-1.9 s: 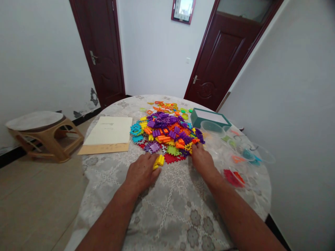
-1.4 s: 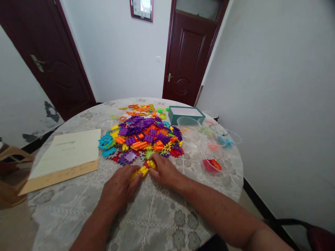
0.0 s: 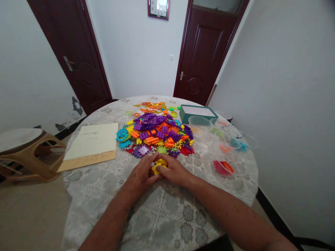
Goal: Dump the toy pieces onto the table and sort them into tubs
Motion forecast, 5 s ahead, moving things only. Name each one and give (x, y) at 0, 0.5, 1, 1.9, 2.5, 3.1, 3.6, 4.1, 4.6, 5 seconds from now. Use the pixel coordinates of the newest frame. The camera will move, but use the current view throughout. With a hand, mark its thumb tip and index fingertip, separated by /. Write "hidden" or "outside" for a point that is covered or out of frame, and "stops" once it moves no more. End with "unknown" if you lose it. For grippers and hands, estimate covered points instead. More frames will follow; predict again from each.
bunch of yellow toy blocks: (159, 165) (182, 138) (198, 120) (195, 131) stops
purple triangular toy piece: hidden (173, 154) (173, 154) (173, 154) (159, 168) (158, 177) stops
lime green square toy piece: (162, 149) (162, 149) (162, 149) (162, 149) (162, 149) (162, 149) (154, 164) (153, 178) (151, 176) (151, 176)
red square toy piece: hidden hidden (184, 151) (184, 151) (184, 151) hidden hidden hidden hidden (174, 162)
left hand: (158, 173)/(159, 154) (154, 168)/(155, 156) (153, 168)/(156, 163) (154, 171)/(156, 161) (154, 171)/(156, 163) (155, 177)/(158, 160) (155, 177)/(155, 157) (157, 183)/(155, 157) stops
right hand: (158, 168)/(152, 160) (181, 139)/(177, 132) (197, 121)/(196, 116) (177, 160)/(179, 149) (166, 172)/(163, 163) (169, 146)/(174, 140) (158, 159)/(160, 151) (172, 147)/(175, 141) (167, 154)/(165, 149) (180, 152)/(185, 148)

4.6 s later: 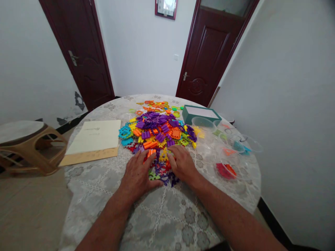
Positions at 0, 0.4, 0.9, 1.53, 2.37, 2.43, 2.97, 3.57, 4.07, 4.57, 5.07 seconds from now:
yellow ridged block: hidden hidden hidden hidden (180, 147) (180, 147) (174, 164) (171, 159) (188, 139) (199, 129) hidden
left hand: (158, 183)/(156, 155) (159, 181)/(156, 155) (159, 180)/(155, 156) (158, 180)/(155, 155) (157, 171)/(155, 155) (157, 172)/(155, 155) (151, 163)/(153, 157) (156, 167)/(158, 159) (152, 164)/(153, 158) (143, 158)/(144, 154) (142, 159)/(144, 156)
right hand: (170, 154)/(168, 149) (183, 153)/(188, 148) (181, 152)/(184, 150) (183, 150)/(184, 147) (180, 152)/(176, 143) (180, 152)/(176, 142) (176, 168)/(168, 161) (174, 165)/(167, 158) (187, 142)/(185, 136) (199, 128)/(197, 122) (178, 158)/(171, 155)

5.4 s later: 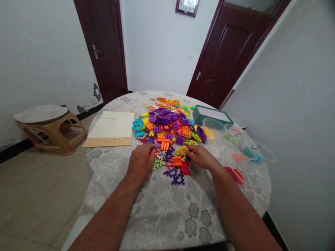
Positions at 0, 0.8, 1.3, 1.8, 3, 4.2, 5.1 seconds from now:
bunch of orange ridged blocks: (176, 161) (176, 161) (176, 160) (174, 155) (153, 154) (155, 155) (164, 147)
left hand: (154, 151)/(156, 148) (151, 148)/(153, 145) (151, 147)/(152, 144) (167, 159)/(165, 150) (152, 144)/(151, 145) (158, 155)/(156, 155) (162, 150)/(157, 142)
right hand: (188, 153)/(189, 157) (215, 126)/(213, 122) (177, 161)/(178, 160) (175, 156)/(175, 153) (179, 151)/(173, 145) (178, 140)/(175, 142) (160, 152)/(162, 144)

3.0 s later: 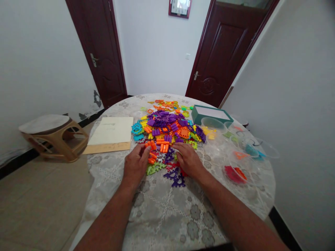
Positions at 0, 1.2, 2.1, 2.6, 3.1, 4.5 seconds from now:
bunch of orange ridged blocks: (152, 158) (154, 158) (161, 150) (161, 151) (216, 130) (235, 152)
left hand: (150, 148)/(149, 148) (157, 158)/(155, 158) (160, 153)/(156, 145) (163, 158)/(160, 141) (154, 149)/(151, 139) (148, 156)/(150, 149)
right hand: (178, 153)/(171, 148) (176, 142)/(173, 144) (158, 155)/(161, 147) (163, 156)/(161, 144) (216, 134)/(214, 125) (172, 153)/(165, 148)

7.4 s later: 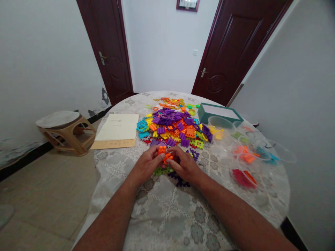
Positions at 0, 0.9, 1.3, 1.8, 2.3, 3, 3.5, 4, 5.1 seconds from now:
small bunch of orange ridged blocks: (165, 154) (166, 155) (169, 160) (238, 134) hidden hidden hidden hidden hidden
bunch of flat gray toy pieces: hidden hidden hidden (202, 169) (202, 169) (201, 167) (172, 151) (173, 154) (176, 152)
left hand: (168, 155)/(167, 151) (171, 161)/(173, 149) (174, 168)/(171, 147) (153, 147)/(153, 143) (161, 157)/(162, 151) (160, 158)/(162, 152) (164, 159)/(165, 155) stops
right hand: (168, 161)/(167, 153) (171, 160)/(167, 154) (168, 166)/(168, 161) (234, 137)/(233, 132) (248, 141)/(245, 137) (205, 167)/(202, 168) (179, 151)/(177, 151) (181, 154)/(179, 153) (184, 150)/(182, 148)

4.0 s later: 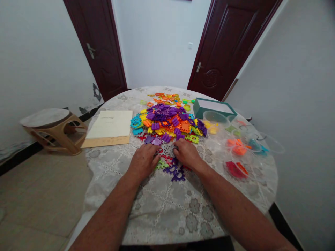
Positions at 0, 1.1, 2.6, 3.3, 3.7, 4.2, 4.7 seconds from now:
bunch of flat gray toy pieces: (168, 149) (171, 147) (182, 142) (173, 148) (166, 151) (222, 127) (223, 138)
left hand: (159, 155)/(160, 151) (160, 156)/(160, 153) (160, 155)/(160, 151) (153, 146)/(155, 139) (160, 149)/(162, 145) (153, 145)/(154, 143) (152, 146)/(153, 145)
right hand: (176, 149)/(174, 148) (179, 145)/(177, 144) (182, 141)/(184, 136) (176, 149)/(173, 143) (166, 155)/(167, 152) (227, 130)/(223, 123) (230, 138)/(225, 131)

